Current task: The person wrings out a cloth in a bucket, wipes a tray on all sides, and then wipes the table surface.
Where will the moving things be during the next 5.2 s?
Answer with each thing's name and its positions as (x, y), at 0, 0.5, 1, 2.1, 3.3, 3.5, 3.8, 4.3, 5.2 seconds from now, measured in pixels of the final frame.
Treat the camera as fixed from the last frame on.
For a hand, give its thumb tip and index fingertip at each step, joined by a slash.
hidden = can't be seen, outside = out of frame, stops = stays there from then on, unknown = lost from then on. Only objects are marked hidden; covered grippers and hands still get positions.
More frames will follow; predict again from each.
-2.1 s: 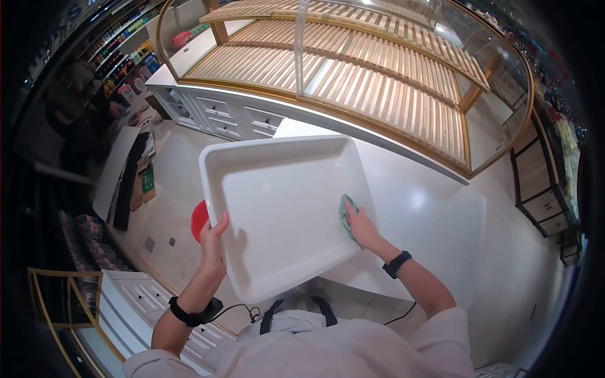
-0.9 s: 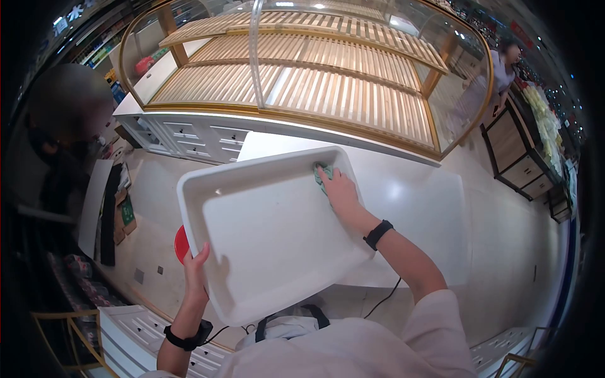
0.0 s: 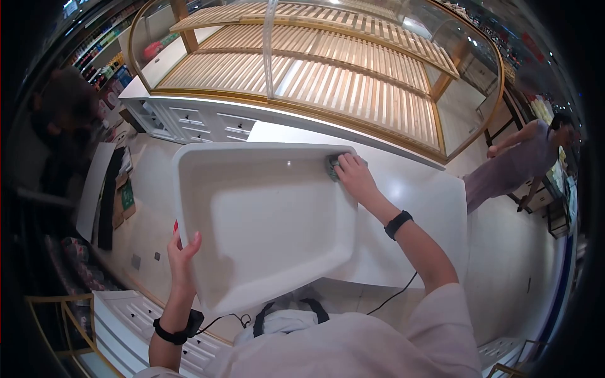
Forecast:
white plastic tray: (263, 219) (257, 213) (241, 203) (260, 225) (239, 205) (241, 204) (247, 201) (255, 195) (222, 221)
green cleaning cloth: (334, 166) (323, 218) (326, 245) (339, 176) (328, 222) (326, 218) (301, 227) (287, 241) (288, 224)
left hand: (198, 235)/(199, 227) (195, 233)/(194, 225) (175, 230)/(177, 224) (180, 247)/(184, 243) (164, 238)/(168, 232) (178, 241)/(180, 236) (191, 240)/(192, 233) (218, 243)/(210, 237) (236, 227)/(237, 221)
right hand: (342, 174)/(341, 168) (328, 230)/(326, 225) (329, 243)/(329, 236) (336, 161)/(354, 142) (332, 221)/(330, 216) (326, 217)/(324, 212) (302, 226)/(301, 222) (288, 241)/(289, 239) (289, 228)/(279, 206)

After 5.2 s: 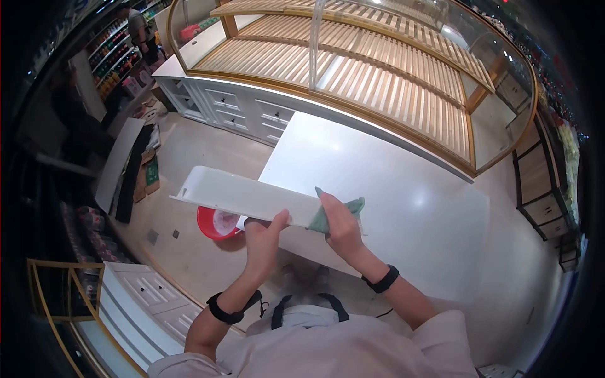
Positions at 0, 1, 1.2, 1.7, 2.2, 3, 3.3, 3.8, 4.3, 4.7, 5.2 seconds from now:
white plastic tray: (268, 202) (264, 190) (259, 198) (252, 212) (260, 202) (271, 203) (289, 200) (298, 192) (309, 206) (310, 198) (308, 203)
green cleaning cloth: (333, 214) (353, 202) (331, 220) (335, 239) (286, 244) (328, 193) (290, 193) (346, 185) (341, 155) (346, 141) (344, 139)
left hand: (285, 210)/(284, 204) (243, 199)/(241, 186) (242, 198)/(241, 187) (218, 190)/(226, 186) (216, 189)/(234, 188) (225, 186)/(245, 186) (236, 186)/(256, 185) (256, 190)/(267, 192) (276, 207)/(285, 211) (279, 213)/(278, 227) (291, 217)/(288, 231)
right hand: (332, 218)/(327, 194) (356, 203)/(358, 182) (334, 224)/(332, 206) (351, 219)/(332, 218) (295, 271)/(281, 242) (325, 217)/(317, 191) (301, 225)/(295, 190) (335, 199)/(332, 194) (324, 180)/(334, 152) (333, 157)/(342, 129) (334, 151)/(345, 128)

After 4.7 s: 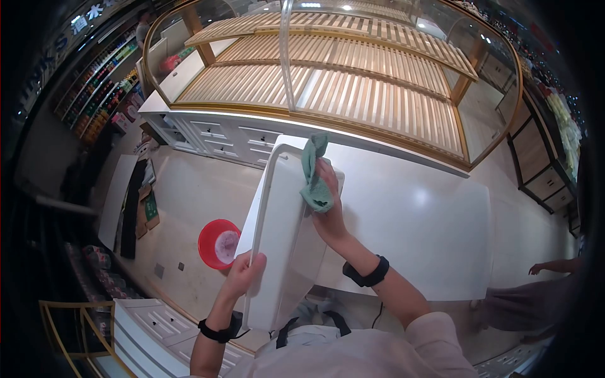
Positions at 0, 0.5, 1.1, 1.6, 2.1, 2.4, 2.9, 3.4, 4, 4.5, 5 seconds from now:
white plastic tray: (289, 234) (288, 240) (296, 247) (294, 245) (295, 240) (291, 230) (292, 222) (295, 216) (305, 216) (315, 221) (331, 225)
green cleaning cloth: (315, 176) (312, 175) (310, 193) (311, 175) (311, 176) (344, 164) (365, 192) (363, 193) (347, 169) (344, 184) (326, 207)
left hand: (260, 254)/(263, 266) (272, 257)/(272, 269) (285, 250)/(280, 263) (281, 250)/(282, 259) (280, 248)/(283, 254) (270, 242)/(276, 249) (259, 236)/(266, 244) (266, 234)/(274, 239) (275, 244)/(282, 245) (276, 234)/(278, 232) (285, 192)/(289, 207)
right hand: (304, 193)/(308, 165) (302, 189)/(311, 164) (298, 226)/(296, 205) (307, 198)/(304, 179) (307, 188)/(305, 171) (375, 144)/(349, 140) (394, 170)/(367, 165) (385, 182)/(370, 173) (328, 133)/(315, 128) (328, 153)/(325, 157) (307, 183)/(306, 180)

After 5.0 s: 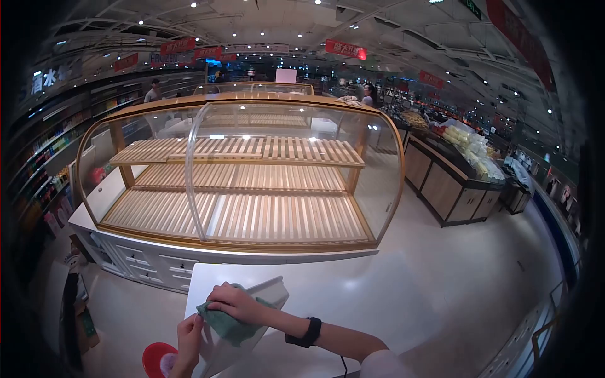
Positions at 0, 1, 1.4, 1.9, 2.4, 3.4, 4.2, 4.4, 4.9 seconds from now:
white plastic tray: (238, 333) (217, 327) (206, 326) (198, 319) (198, 322) (200, 327) (197, 307) (198, 309) (194, 328)
green cleaning cloth: (229, 321) (267, 306) (264, 303) (237, 305) (233, 309) (246, 314) (248, 309) (246, 310) (215, 332)
left hand: (200, 315)/(206, 324) (165, 316)/(178, 328) (135, 320)/(153, 314) (170, 319)/(164, 318) (183, 315)/(178, 323) (159, 337)/(162, 345) outside outside (174, 314)/(171, 319)
right hand: (211, 307)/(211, 305) (259, 285)/(259, 282) (256, 278)/(256, 275) (229, 282)/(231, 280) (222, 303)/(226, 286) (237, 289)/(236, 294) (242, 281)/(243, 283) (242, 279)/(241, 282) (207, 309)/(206, 307)

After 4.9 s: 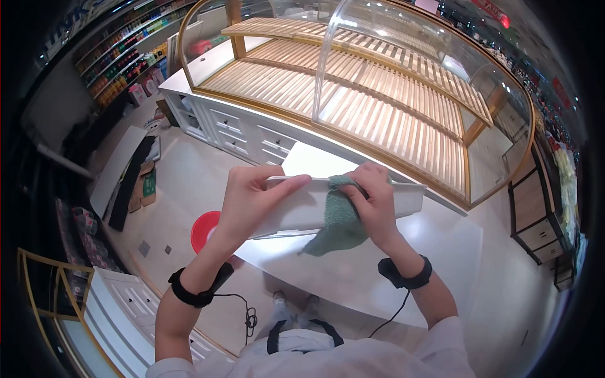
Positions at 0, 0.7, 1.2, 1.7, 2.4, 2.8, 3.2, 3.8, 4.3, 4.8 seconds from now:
white plastic tray: (317, 208) (292, 212) (305, 204) (310, 184) (301, 192) (298, 192) (296, 183) (292, 188) (287, 187) (278, 201)
green cleaning cloth: (338, 220) (384, 203) (394, 188) (264, 204) (250, 219) (262, 199) (252, 208) (269, 198) (328, 135) (326, 182)
left hand: (302, 180)/(290, 186) (201, 192)/(194, 213) (184, 178)/(188, 198) (224, 168)/(229, 189) (222, 170)/(231, 186) (219, 170)/(229, 183) (220, 165)/(231, 175) (212, 178)/(221, 189) (198, 184)/(210, 196) (204, 201)/(207, 221)
right hand: (344, 188)/(342, 184) (391, 176)/(391, 173) (416, 161)/(413, 147) (274, 234)/(263, 208) (258, 241)/(246, 231) (262, 228)/(248, 210) (258, 231)/(243, 217) (276, 216)/(263, 193) (323, 158)/(326, 134) (337, 151)/(336, 135)

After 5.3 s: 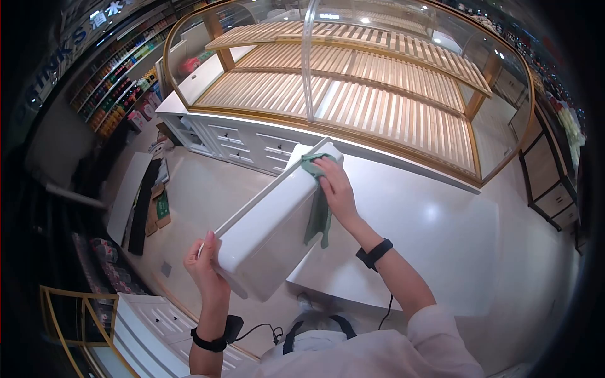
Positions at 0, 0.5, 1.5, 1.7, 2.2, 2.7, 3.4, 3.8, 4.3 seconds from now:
white plastic tray: (274, 225) (284, 207) (320, 208) (325, 208) (318, 209) (307, 215) (287, 216) (287, 226) (284, 244)
green cleaning cloth: (317, 194) (350, 208) hidden hidden (378, 171) (301, 195) (302, 182) (274, 205) (314, 219)
left hand: (208, 231)/(213, 250) (175, 245)/(184, 256) (270, 207)/(278, 214) (296, 224)/(295, 224) (282, 221)/(282, 218) (274, 217)/(276, 212) (270, 235)/(268, 232) (272, 238)/(267, 233) (277, 251)/(272, 243)
right hand: (321, 177)/(317, 162) (361, 191)/(350, 188) (385, 182)/(372, 175) (391, 178)/(377, 170) (361, 184)/(362, 160) (302, 214)/(292, 189) (302, 203)/(299, 177) (282, 231)/(271, 211) (290, 196)/(274, 189)

